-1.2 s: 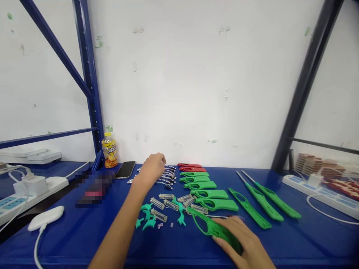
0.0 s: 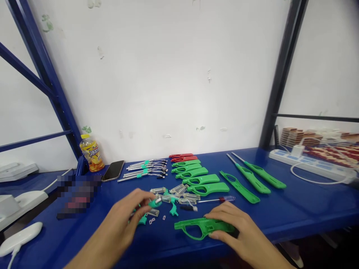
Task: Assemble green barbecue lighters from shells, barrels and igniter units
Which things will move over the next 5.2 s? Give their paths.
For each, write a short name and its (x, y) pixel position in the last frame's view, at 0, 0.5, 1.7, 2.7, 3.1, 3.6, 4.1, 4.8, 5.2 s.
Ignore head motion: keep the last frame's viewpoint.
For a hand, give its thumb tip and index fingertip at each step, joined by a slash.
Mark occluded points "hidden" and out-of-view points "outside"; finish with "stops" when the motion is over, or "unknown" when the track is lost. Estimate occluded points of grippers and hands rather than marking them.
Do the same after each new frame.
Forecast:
metal barrel with teal collar and wires: (154, 203) (169, 231) (174, 230) (172, 229) (172, 228) (172, 231) (172, 230) (172, 230) (169, 231)
left hand: (148, 204)/(154, 202) (168, 238)/(175, 223) (166, 236)/(182, 224) (159, 234)/(180, 227) (159, 233)/(179, 227) (159, 232)/(178, 226) (159, 233)/(180, 226) (159, 236)/(183, 227) (165, 205)/(176, 201)
right hand: (208, 232)/(204, 222) (209, 233)/(203, 223) (212, 234)/(203, 223) (212, 233)/(204, 223) (214, 239)/(211, 225) (209, 232)/(214, 235) (209, 228)/(210, 231) stops

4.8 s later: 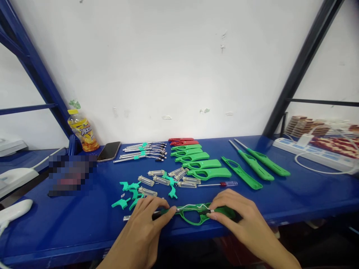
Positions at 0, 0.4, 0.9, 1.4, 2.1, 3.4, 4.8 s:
metal barrel with teal collar and wires: (169, 211) (166, 212) (166, 212) (166, 212) (134, 215) (135, 212) (137, 210)
teal plastic trigger: (172, 193) (172, 193) (173, 192) (183, 192) (196, 211) (199, 211) (200, 208)
left hand: (155, 217)/(182, 210) (162, 188)/(174, 184) (172, 193)/(176, 191) (177, 191)/(183, 190) (187, 205)/(191, 213) (190, 204)/(193, 213) (182, 203)/(194, 207)

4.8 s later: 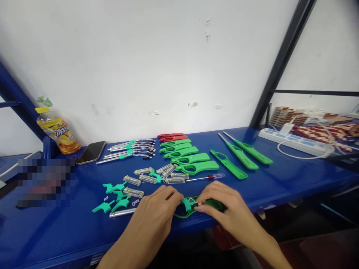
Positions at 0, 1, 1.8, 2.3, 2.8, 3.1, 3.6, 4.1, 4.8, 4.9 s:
left hand: (170, 200)/(182, 203) (164, 203)/(185, 201) (167, 200)/(181, 204) (182, 207)/(187, 206) (179, 209)/(185, 209) (180, 209)/(186, 210) (176, 207)/(185, 208) (178, 208)/(187, 209) (179, 206)/(186, 206) (178, 205)/(185, 206)

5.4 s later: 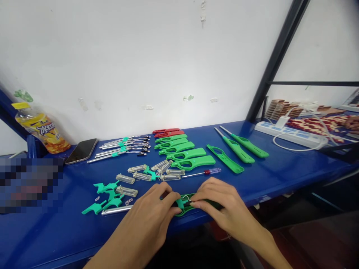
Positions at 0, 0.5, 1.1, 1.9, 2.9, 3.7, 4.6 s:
right hand: (192, 203)/(191, 205) (193, 204)/(192, 205) (193, 197)/(185, 199) (193, 196)/(188, 198) (191, 208)/(189, 198) (194, 207)/(192, 210) (195, 206)/(190, 211)

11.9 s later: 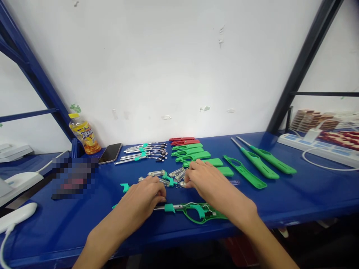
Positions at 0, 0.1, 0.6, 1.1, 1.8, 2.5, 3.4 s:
clear plastic fuel tank: (186, 184) (184, 180) (179, 175) (176, 176) (175, 176) (175, 177) (174, 184)
small white plastic clip: hidden hidden (169, 175) (168, 174) (168, 173) (168, 174) (166, 182)
left hand: (160, 196)/(163, 201) (160, 195)/(164, 200) (162, 176)/(171, 176) (160, 174)/(165, 176) (160, 175)/(165, 176) (158, 173)/(163, 176) (148, 184)/(152, 203)
right hand: (191, 182)/(191, 188) (190, 178)/(189, 183) (178, 179)/(176, 174) (175, 178)/(172, 179) (174, 178)/(171, 179) (173, 180)/(171, 184) (173, 188)/(187, 200)

